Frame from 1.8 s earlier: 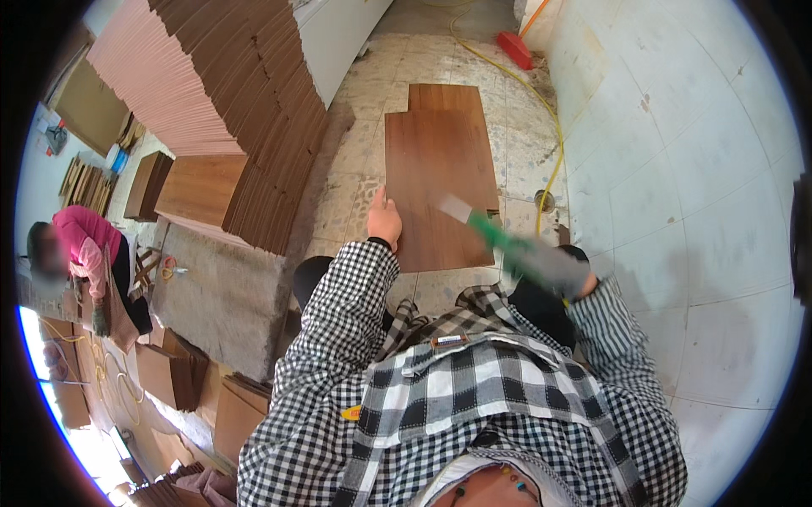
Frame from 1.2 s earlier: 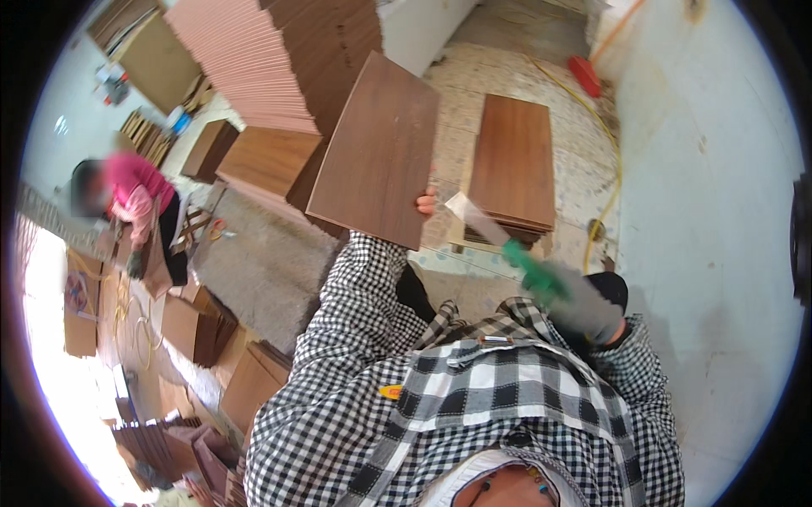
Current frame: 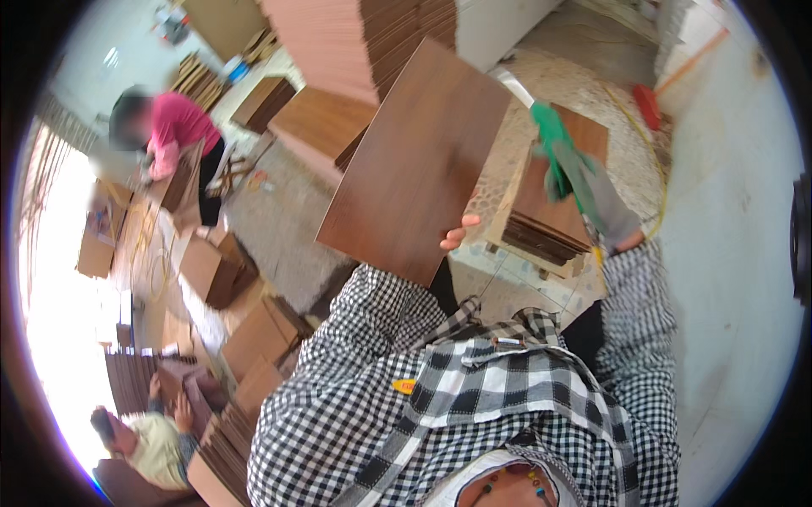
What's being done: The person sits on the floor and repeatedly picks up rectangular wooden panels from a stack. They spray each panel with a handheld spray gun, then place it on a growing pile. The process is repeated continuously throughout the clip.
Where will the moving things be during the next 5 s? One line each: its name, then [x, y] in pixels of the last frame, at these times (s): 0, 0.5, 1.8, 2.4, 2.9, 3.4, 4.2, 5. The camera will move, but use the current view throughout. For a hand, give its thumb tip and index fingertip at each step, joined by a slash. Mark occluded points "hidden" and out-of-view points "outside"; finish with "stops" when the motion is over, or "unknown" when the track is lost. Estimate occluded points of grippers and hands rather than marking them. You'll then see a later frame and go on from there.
green spray gun: [548, 124] [559, 246] [610, 260] [623, 297] [534, 245] [579, 307] [508, 303] [582, 216]
rectangular wooden panel: [416, 162] [235, 312] hidden hidden hidden hidden hidden hidden
rectangular wooden panel: [556, 175] [556, 175] [556, 175] [572, 177] [542, 224] [536, 222] [446, 151] [263, 247]
left hand: [415, 186]/[464, 191] [215, 293]/[238, 297] [279, 336]/[265, 319] [528, 202]/[513, 185] [494, 258]/[486, 226] [483, 212]/[483, 198] [449, 170]/[492, 185] [264, 199]/[296, 198]
right hand: [542, 183]/[525, 191] [574, 257]/[552, 241] [615, 279]/[594, 281] [614, 307]/[609, 313] [557, 248]/[559, 258] [591, 318]/[585, 323] [541, 303]/[537, 280] [587, 230]/[570, 211]

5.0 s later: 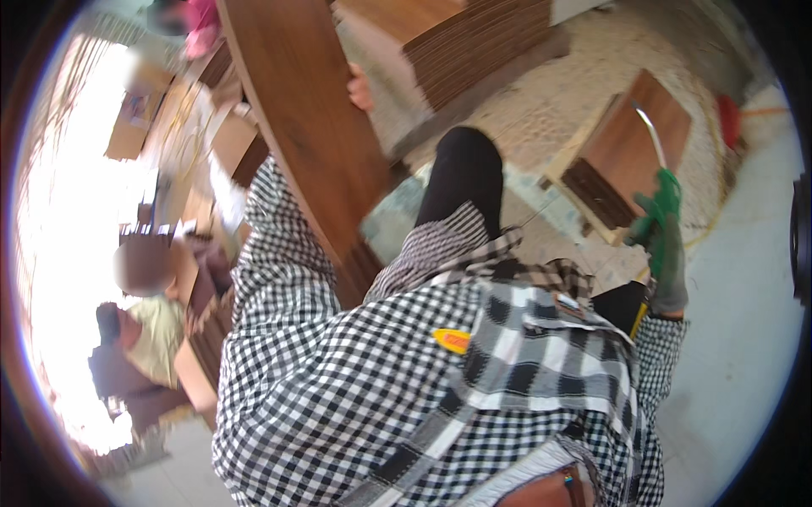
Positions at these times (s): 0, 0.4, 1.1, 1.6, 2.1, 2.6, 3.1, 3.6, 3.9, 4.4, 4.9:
green spray gun: [667, 193] [669, 207] [679, 224] [654, 260] [646, 237] [636, 198] [663, 164] [652, 267] [684, 280] [639, 164] [692, 162]
rectangular wooden panel: [304, 114] [272, 277] [285, 294] [304, 317] stops
rectangular wooden panel: [638, 137] [638, 137] [638, 137] [638, 137] [638, 137] [643, 144] [621, 164] [608, 171] [592, 125] [537, 56] [534, 52]
left hand: [316, 62]/[355, 69] [243, 282]/[253, 305] [290, 237]/[283, 226] [350, 286]/[355, 257] [365, 240]/[371, 227] [594, 159]/[574, 154] [558, 187]/[548, 191] [569, 145]/[566, 132] [550, 115]/[558, 113] [557, 71]/[591, 106] [545, 64]/[589, 103]
right hand: [670, 209]/[655, 181] [668, 221]/[653, 196] [676, 246]/[665, 219] [640, 279]/[627, 285] [650, 256]/[637, 262] [649, 209]/[642, 207] [657, 170]/[645, 191] [639, 284]/[629, 284] [667, 295]/[656, 284] [631, 217]/[627, 186] [665, 197]/[655, 188]

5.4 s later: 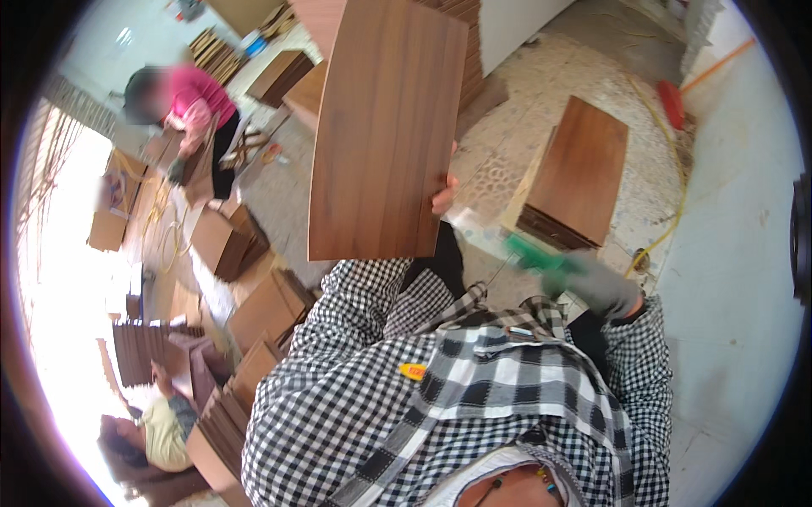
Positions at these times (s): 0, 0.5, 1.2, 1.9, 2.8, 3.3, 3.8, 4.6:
green spray gun: [528, 252] [575, 260] [586, 258] [603, 267] [562, 230] [627, 306] [589, 304] [571, 222]
rectangular wooden panel: [383, 129] [226, 288] hidden hidden hidden hidden hidden hidden
rectangular wooden panel: [580, 169] [580, 169] [580, 169] [580, 169] [564, 190] [547, 210] [493, 131] [466, 122]
left hand: [378, 147]/[448, 141] [206, 295]/[224, 304] [281, 309]/[262, 295] [493, 178]/[492, 173] [516, 228]/[499, 236] [509, 195]/[507, 185] [498, 157]/[518, 170] [478, 133]/[521, 158]
right hand: [555, 269]/[534, 266] [591, 266]/[563, 250] [596, 268]/[576, 248] [593, 292]/[589, 300] [569, 238]/[567, 239] [612, 328]/[603, 340] [575, 340]/[577, 311] [589, 249]/[585, 233]

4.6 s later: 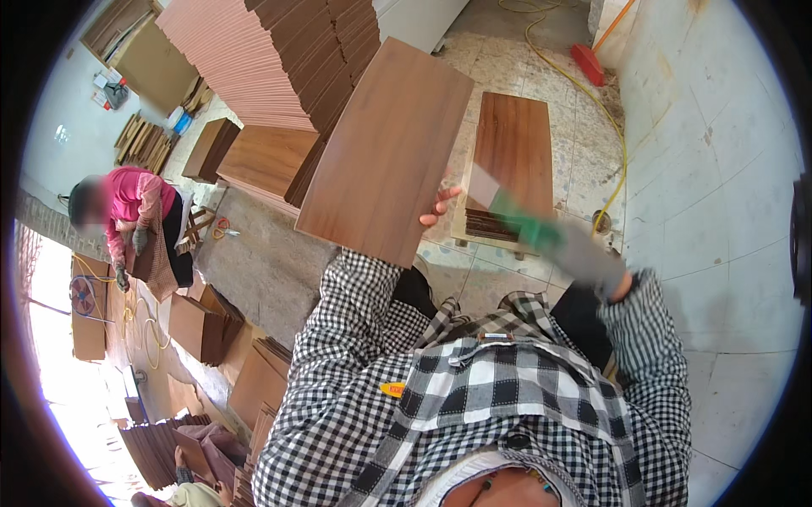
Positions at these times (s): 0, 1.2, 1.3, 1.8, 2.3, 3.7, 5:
green spray gun: [513, 214] [561, 221] [560, 223] [574, 230] [581, 227] [570, 241] [514, 268]
rectangular wooden panel: [387, 152] [286, 451] [293, 459] hidden hidden hidden hidden
rectangular wooden panel: [514, 152] [514, 152] [514, 152] [514, 152] [514, 152] [502, 207] [383, 141]
left hand: [400, 160]/[447, 169] [270, 478]/[278, 485] [275, 475]/[267, 477] [272, 391]/[258, 389] [330, 271]/[327, 260] [456, 211]/[450, 200] [394, 150]/[443, 161]
right hand: [537, 233]/[530, 219] [575, 223]/[548, 218] [574, 225]/[549, 221] [587, 239]/[560, 237] [569, 249]/[566, 262] [574, 248]/[578, 257] [535, 256]/[532, 237]

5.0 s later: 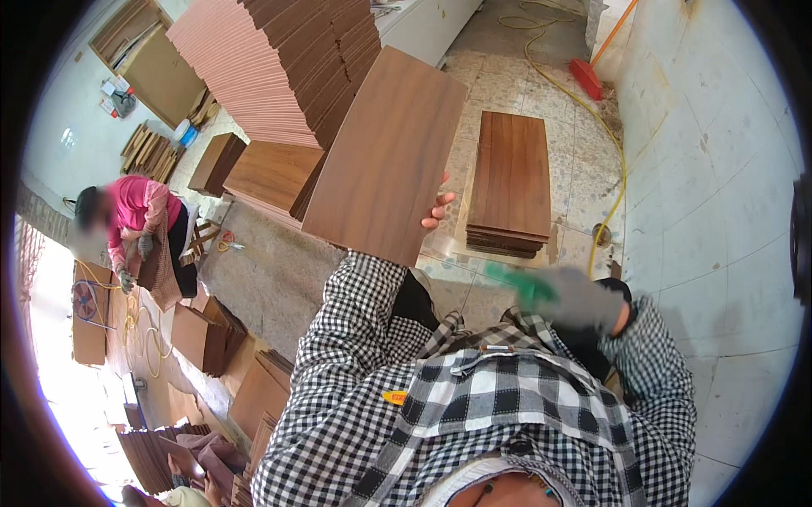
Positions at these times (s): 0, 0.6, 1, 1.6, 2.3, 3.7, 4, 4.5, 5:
green spray gun: [513, 279] [494, 263] [585, 237] [567, 241] [545, 272] [545, 184] [565, 243] [552, 266] [480, 255]
rectangular wooden panel: [386, 157] [336, 183] [220, 342] [292, 468] hidden hidden hidden hidden hidden
rectangular wooden panel: [511, 171] [511, 171] [511, 171] [511, 171] [511, 171] [502, 227] [499, 227] [412, 163] [442, 159]
left hand: [396, 167]/[443, 176] [340, 202]/[392, 185] [199, 316]/[213, 305] [256, 466]/[246, 467] [272, 382]/[269, 374] [466, 266]/[448, 240] [460, 236]/[453, 225] [425, 186]/[455, 191] [442, 187]/[476, 197]
right hand: [532, 266]/[530, 249] [512, 285]/[498, 284] [588, 243]/[561, 247] [575, 242]/[552, 249] [551, 287]/[539, 285] [531, 200]/[537, 210] [560, 258]/[565, 260] [545, 298]/[542, 271] [495, 264]/[487, 235]

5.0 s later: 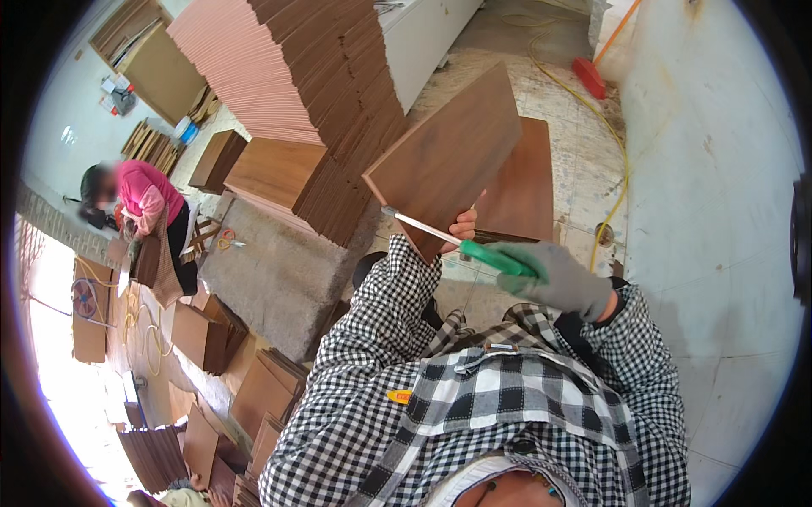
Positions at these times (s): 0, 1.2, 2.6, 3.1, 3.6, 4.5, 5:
green spray gun: [487, 257] [506, 241] [552, 231] [564, 248] [516, 195] [577, 247] [569, 228]
rectangular wooden panel: [447, 158] [303, 223] hidden [275, 464] hidden hidden hidden
rectangular wooden panel: [521, 185] [521, 185] [521, 185] [521, 185] [521, 185] [494, 218] [490, 220]
left hand: [447, 186]/[481, 197] [314, 240]/[356, 220] [280, 438]/[262, 426] [346, 419]/[340, 407] [378, 288]/[373, 287] [455, 264]/[448, 249] [449, 223]/[446, 213]
right hand: [502, 266]/[494, 237] [526, 241]/[504, 239] [566, 233]/[541, 231] [568, 264]/[553, 270] [520, 199]/[524, 211] [567, 268]/[567, 274] [558, 249]/[560, 259]

